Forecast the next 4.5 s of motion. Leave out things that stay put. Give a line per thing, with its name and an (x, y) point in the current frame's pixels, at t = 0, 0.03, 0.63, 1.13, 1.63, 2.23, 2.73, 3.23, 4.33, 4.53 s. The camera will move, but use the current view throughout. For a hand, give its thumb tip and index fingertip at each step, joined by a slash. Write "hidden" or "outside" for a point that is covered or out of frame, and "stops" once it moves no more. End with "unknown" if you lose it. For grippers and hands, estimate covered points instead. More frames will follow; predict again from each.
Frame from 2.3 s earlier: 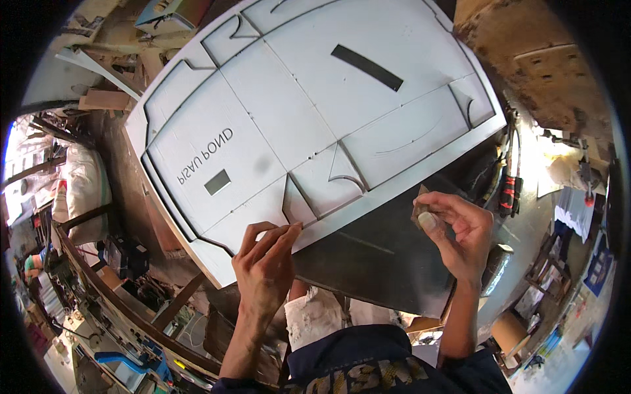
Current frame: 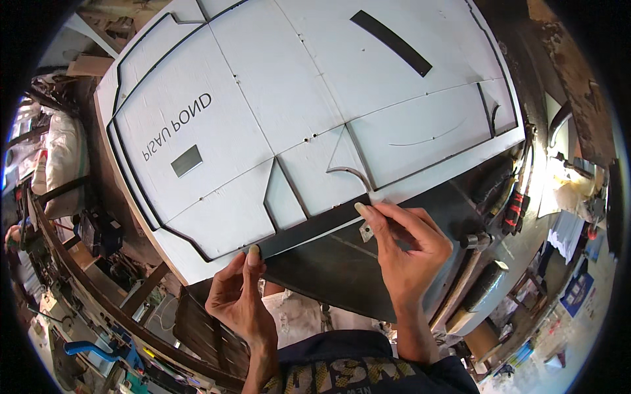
small metal marking plate: (367, 231) (367, 231) (370, 235) (369, 219) (329, 226) (319, 225) (359, 218) (359, 220) (315, 222) (321, 226)
left hand: (251, 256)/(246, 254) (252, 256)/(246, 254) (263, 252)/(239, 258) (261, 253)/(232, 270) (266, 249)/(232, 262) (267, 247)/(234, 263) (264, 249)/(236, 269) (263, 247)/(227, 260) (264, 245)/(228, 259) (267, 241)/(230, 258)
right hand: (372, 212)/(381, 200) (372, 212)/(381, 199) (374, 219)/(380, 205) (377, 230)/(380, 217) (339, 240)/(340, 218) (325, 240)/(324, 220) (359, 234)/(363, 221) (362, 236)/(366, 225) (319, 239)/(320, 216) (329, 247)/(328, 226)

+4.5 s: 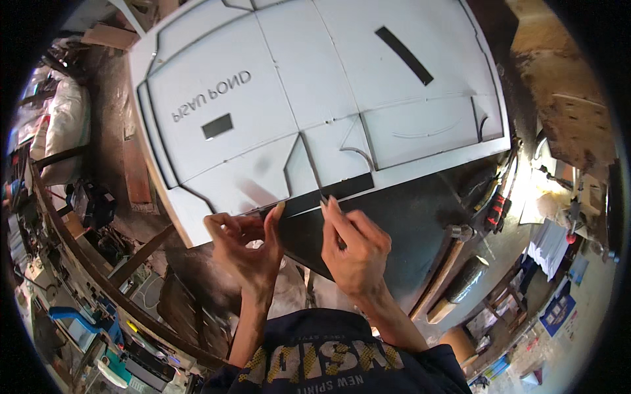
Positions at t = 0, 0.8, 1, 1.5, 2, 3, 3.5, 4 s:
dark steel rule strip: (315, 199) (62, 336) hidden hidden hidden (39, 230) (34, 222) (35, 221)
left hand: (274, 209)/(239, 221) (64, 353)/(39, 322) (42, 326)/(38, 315) unknown
right hand: (329, 219)/(331, 200) (75, 331)/(69, 325) unknown

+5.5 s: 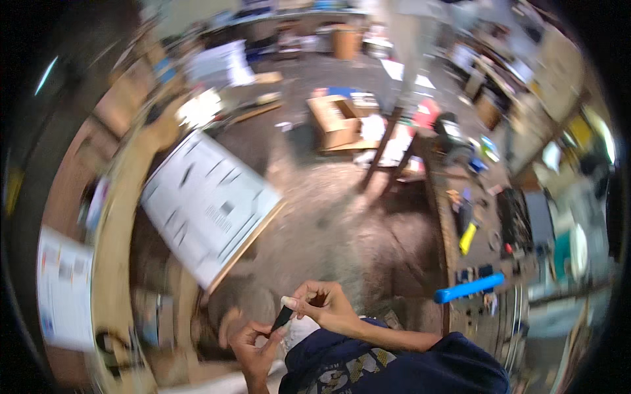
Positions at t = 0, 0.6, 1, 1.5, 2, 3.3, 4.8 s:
dark steel rule strip: (283, 317) (418, 224) (440, 235) (453, 175) (447, 170) (448, 146) (440, 167)
left hand: (283, 330)/(274, 332) (401, 143)/(406, 144) (417, 159)/(417, 159) (442, 133)/(428, 152) (446, 137)/(432, 154) (450, 141)/(449, 147) (437, 166)/(454, 169)
right hand: (291, 304)/(293, 307) (433, 216)/(426, 225) (446, 231)/(442, 238) (458, 171)/(457, 179) (447, 169)/(450, 172) (450, 147)/(452, 152) (438, 164)/(440, 173)

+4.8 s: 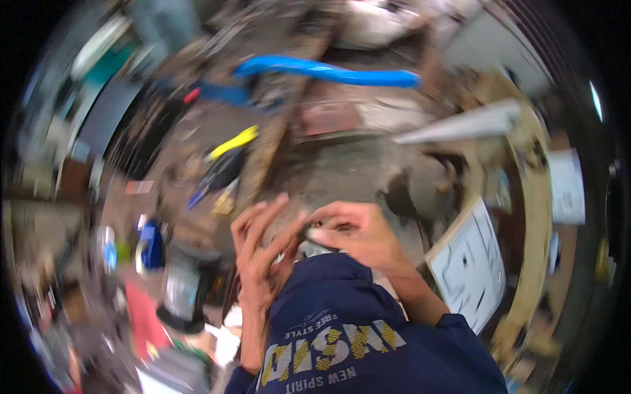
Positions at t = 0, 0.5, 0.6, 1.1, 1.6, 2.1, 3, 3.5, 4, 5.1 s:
dark steel rule strip: (305, 232) (385, 237) (402, 242) (430, 236) (455, 287) (452, 289) (450, 290) (468, 286) (463, 175) (269, 24)
small metal marking plate: hidden hidden hidden (419, 329) (421, 328) (424, 324) (444, 294) hidden hidden hidden
left hand: (292, 243)/(290, 216) (380, 240)/(381, 234) (399, 244)/(399, 240) (427, 238)/(425, 238) (451, 279)/(458, 282) (450, 283)/(455, 287) (446, 282)/(453, 288) (464, 283)/(464, 282) (460, 174)/(455, 172) (270, 26)/(267, 29)
right hand: (312, 236)/(305, 224) (434, 302)/(435, 302) (445, 313)/(447, 314) (419, 326)/(423, 327) (420, 326)/(423, 323) (425, 319)/(426, 318) (448, 296)/(445, 296) (449, 315)/(448, 316) (470, 174)/(469, 174) outside

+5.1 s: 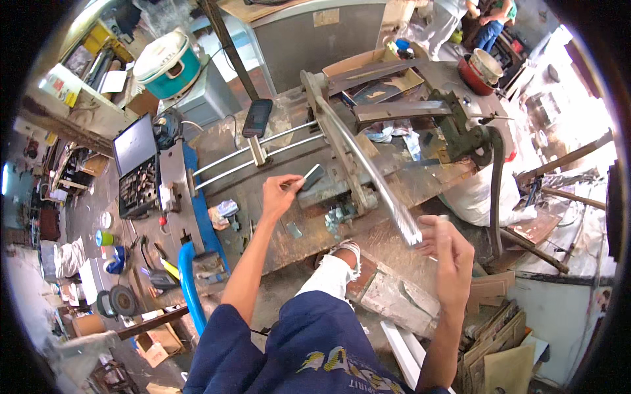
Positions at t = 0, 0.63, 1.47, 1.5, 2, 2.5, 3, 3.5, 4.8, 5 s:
dark steel rule strip: (309, 175) hidden hidden hidden hidden hidden hidden hidden outside outside
long chrome press lever: (370, 169) (354, 120) (340, 187) (339, 184) (350, 199) (369, 168) (369, 168) (369, 168) hidden hidden
left hand: (302, 183)/(301, 180) (332, 186)/(324, 181) (328, 195)/(322, 184) (328, 195)/(321, 183) (330, 194)/(321, 178) (337, 193)/(337, 186) (329, 186)/(328, 183) (328, 171)/(327, 170) outside outside
right hand: (438, 227)/(421, 223) (367, 160)/(387, 170) (374, 253)/(380, 258) (374, 255)/(379, 260) (367, 260)/(372, 259) (372, 178)/(367, 170) (356, 184)/(348, 177) (358, 160)/(355, 150) outside outside

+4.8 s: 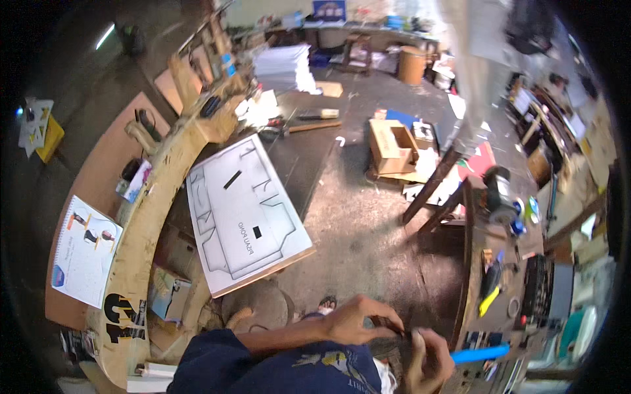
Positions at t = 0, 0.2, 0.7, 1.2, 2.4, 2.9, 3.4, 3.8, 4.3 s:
dark steel rule strip: (405, 335) (360, 248) (265, 198) (280, 194) (279, 192) (279, 191) (277, 185) stops
cream block mallet with black grip: (318, 114) (318, 114) (318, 114) (292, 120) (278, 171) (278, 171) (278, 169) (285, 157) (275, 154)
left hand: (392, 334)/(398, 323) (348, 253)/(350, 247) (263, 203)/(259, 200) (280, 195)/(275, 191) (283, 195)/(275, 188) (283, 195)/(273, 188) (314, 250)/(314, 267) (321, 257)/(322, 270) (318, 263)/(315, 273)
right hand: (416, 333)/(417, 332) (373, 230)/(373, 235) (322, 117)/(319, 105) (301, 123)/(289, 126) (295, 167)/(273, 157) (294, 170)/(272, 159) (297, 169)/(271, 159) (300, 169)/(277, 160) (294, 156)/(275, 146)

